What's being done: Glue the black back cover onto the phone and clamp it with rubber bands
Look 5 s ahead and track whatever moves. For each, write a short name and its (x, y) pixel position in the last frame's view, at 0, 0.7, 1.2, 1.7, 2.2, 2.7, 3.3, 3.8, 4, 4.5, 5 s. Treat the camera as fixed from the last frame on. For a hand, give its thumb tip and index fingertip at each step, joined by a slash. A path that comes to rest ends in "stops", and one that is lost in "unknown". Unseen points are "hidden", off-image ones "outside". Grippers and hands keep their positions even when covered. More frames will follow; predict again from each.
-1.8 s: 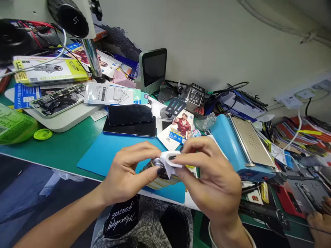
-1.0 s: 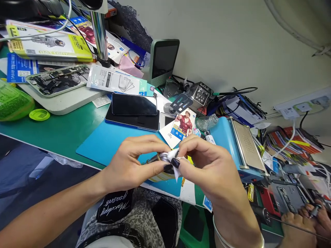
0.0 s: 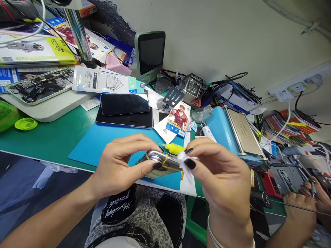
smartphone wrapped in yellow rubber bands: (160, 164) (155, 163) (157, 163) (165, 168) (176, 175) (184, 185) (167, 173) (161, 167) (160, 165) stops
white cleaning wipe: (185, 165) (165, 160) (170, 165) (202, 172) (212, 190) (230, 208) (207, 190) (173, 169) (164, 164) (155, 162) (164, 161)
left hand: (155, 159)/(163, 155) (159, 156)/(164, 153) (158, 157)/(163, 152) (156, 164)/(162, 160) (169, 170)/(178, 168) (173, 182)/(177, 180) (157, 167)/(162, 169) (157, 166)/(160, 166) (158, 166)/(159, 165) (158, 165)/(156, 165) (158, 163)/(157, 162)
right hand: (185, 158)/(188, 156) (169, 151)/(173, 160) (165, 150)/(173, 154) (211, 156)/(213, 163) (211, 177)/(210, 179) (211, 197)/(207, 195) (205, 183)/(210, 180) (173, 166)/(170, 165) (168, 163)/(165, 164) (161, 161)/(164, 166) (164, 158)/(165, 162)

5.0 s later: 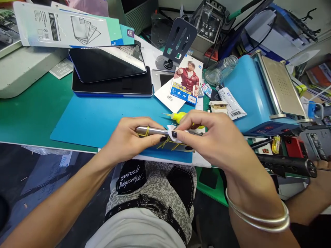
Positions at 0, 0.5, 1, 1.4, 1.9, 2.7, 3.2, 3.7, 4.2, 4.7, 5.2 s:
white cleaning wipe: (172, 133) (167, 128) (170, 127) (184, 132) (182, 121) (179, 134) (188, 126) (197, 116) (165, 123) (166, 126) (166, 127)
left hand: (164, 136)/(163, 134) (162, 133)/(163, 131) (162, 133)/(163, 131) (168, 135)/(169, 128) (161, 134)/(167, 130) (161, 136)/(154, 132) (160, 136)/(156, 133) (161, 132)/(157, 127) stops
right hand: (173, 129)/(173, 133) (170, 126)/(169, 131) (177, 122)/(172, 127) (193, 129)/(187, 130) (189, 118)/(185, 118) (174, 135)/(168, 134) (174, 134)/(169, 134) (197, 125)/(185, 111) (175, 127)/(170, 132) (174, 123)/(170, 131) (173, 124)/(169, 130)

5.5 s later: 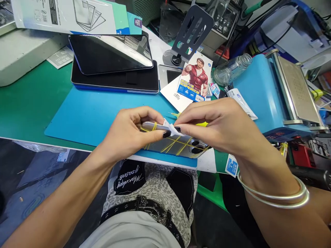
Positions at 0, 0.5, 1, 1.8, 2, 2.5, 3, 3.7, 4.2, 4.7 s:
smartphone wrapped in yellow rubber bands: (173, 141) (173, 142) (175, 141) (175, 142) (176, 141) (173, 142) (175, 141) (177, 143) (180, 141) (170, 131)
white cleaning wipe: (172, 129) (161, 124) (175, 128) (164, 124) (179, 130) (164, 126) (175, 131) (187, 136) (273, 126) (290, 161)
left hand: (168, 132)/(164, 125) (164, 136)/(154, 112) (168, 133)/(155, 113) (166, 136)/(155, 113) (169, 133)/(156, 113) (166, 136)/(154, 113) (170, 134)/(154, 115) (171, 135)/(156, 115) (170, 132)/(159, 116) (166, 132)/(164, 120)
right hand: (179, 124)/(176, 132) (167, 120)/(164, 129) (181, 125)/(179, 132) (171, 122)/(169, 131) (183, 125)/(181, 133) (172, 125)/(166, 127) (177, 128)/(174, 130) (177, 128)/(178, 133) (298, 119)/(320, 113) (308, 177)/(306, 172)

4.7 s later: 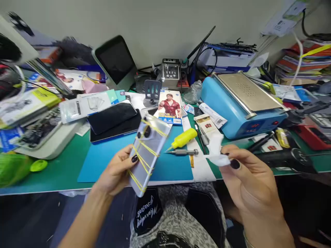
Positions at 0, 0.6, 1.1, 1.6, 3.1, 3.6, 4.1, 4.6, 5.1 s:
smartphone wrapped in yellow rubber bands: (148, 153) (131, 153) (131, 158) (133, 156) (133, 158) (125, 161) (124, 158) (133, 155) (134, 162)
white cleaning wipe: (216, 151) (150, 166) (136, 150) (135, 158) (143, 152) (128, 162) (122, 175) (143, 156) (144, 160)
left hand: (142, 155)/(145, 147) (131, 151)/(134, 143) (133, 154)/(136, 149) (135, 153)/(136, 148) (136, 158)/(137, 150) (126, 156)/(129, 156) (121, 155)/(125, 160) (136, 157)/(135, 149) (108, 159)/(128, 145)
right hand: (224, 158)/(227, 155) (157, 164)/(159, 161) (136, 147)/(142, 147) (135, 151)/(145, 151) (146, 150)/(152, 147) (128, 160)/(140, 160) (119, 187)/(133, 174) (141, 151)/(143, 148) (146, 158)/(140, 163)

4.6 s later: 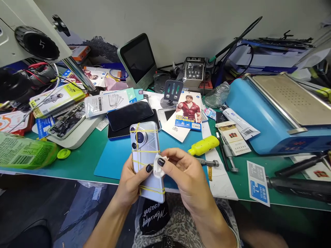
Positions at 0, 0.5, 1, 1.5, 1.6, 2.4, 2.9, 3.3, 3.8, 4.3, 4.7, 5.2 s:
smartphone wrapped in yellow rubber bands: (148, 161) (150, 171) (143, 169) (144, 171) (145, 170) (143, 171) (144, 171) (151, 164) (150, 164) stops
white cleaning wipe: (159, 166) (159, 170) (157, 167) (156, 166) (156, 165) (154, 166) (153, 166) (155, 161) (152, 164) (148, 162) (152, 162) (147, 161)
left hand: (151, 164)/(149, 154) (126, 166)/(144, 151) (140, 143)/(145, 161) (139, 143)/(138, 166) (139, 143)/(140, 164) (139, 143)/(142, 167) (146, 166)/(144, 161) (146, 165)/(148, 163) (147, 163)/(147, 164) (147, 164)/(147, 164) stops
right hand: (158, 160)/(160, 157) (162, 167)/(155, 171) (158, 166)/(151, 168) (158, 165)/(151, 168) (160, 164)/(152, 168) (160, 164)/(152, 170) (159, 163)/(151, 168) (164, 162)/(157, 163) (155, 159)/(152, 162) (155, 160)/(153, 166) (155, 160)/(154, 167) (158, 158)/(158, 166)

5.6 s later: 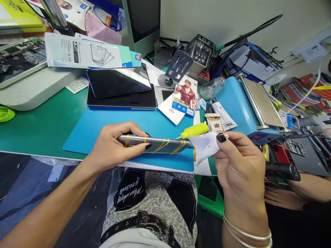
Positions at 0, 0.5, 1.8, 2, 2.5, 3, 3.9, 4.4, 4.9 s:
smartphone wrapped in yellow rubber bands: (156, 145) (152, 145) (152, 146) (153, 146) (156, 145) (163, 145) (242, 190) (244, 143) (241, 118)
white cleaning wipe: (204, 146) (159, 142) (162, 136) (166, 137) (204, 160) (207, 177) hidden hidden hidden
left hand: (147, 144)/(144, 141) (147, 146)/(143, 145) (146, 144)/(142, 143) (147, 143)/(143, 142) (147, 142)/(141, 141) (145, 134)/(130, 136) unknown
right hand: (218, 136)/(225, 135) (165, 136)/(161, 143) (165, 134)/(162, 143) (164, 133)/(161, 142) (220, 149)/(221, 146) (217, 157)/(210, 156) (254, 113)/(215, 121) (264, 128)/(224, 146) (259, 97)/(224, 108)

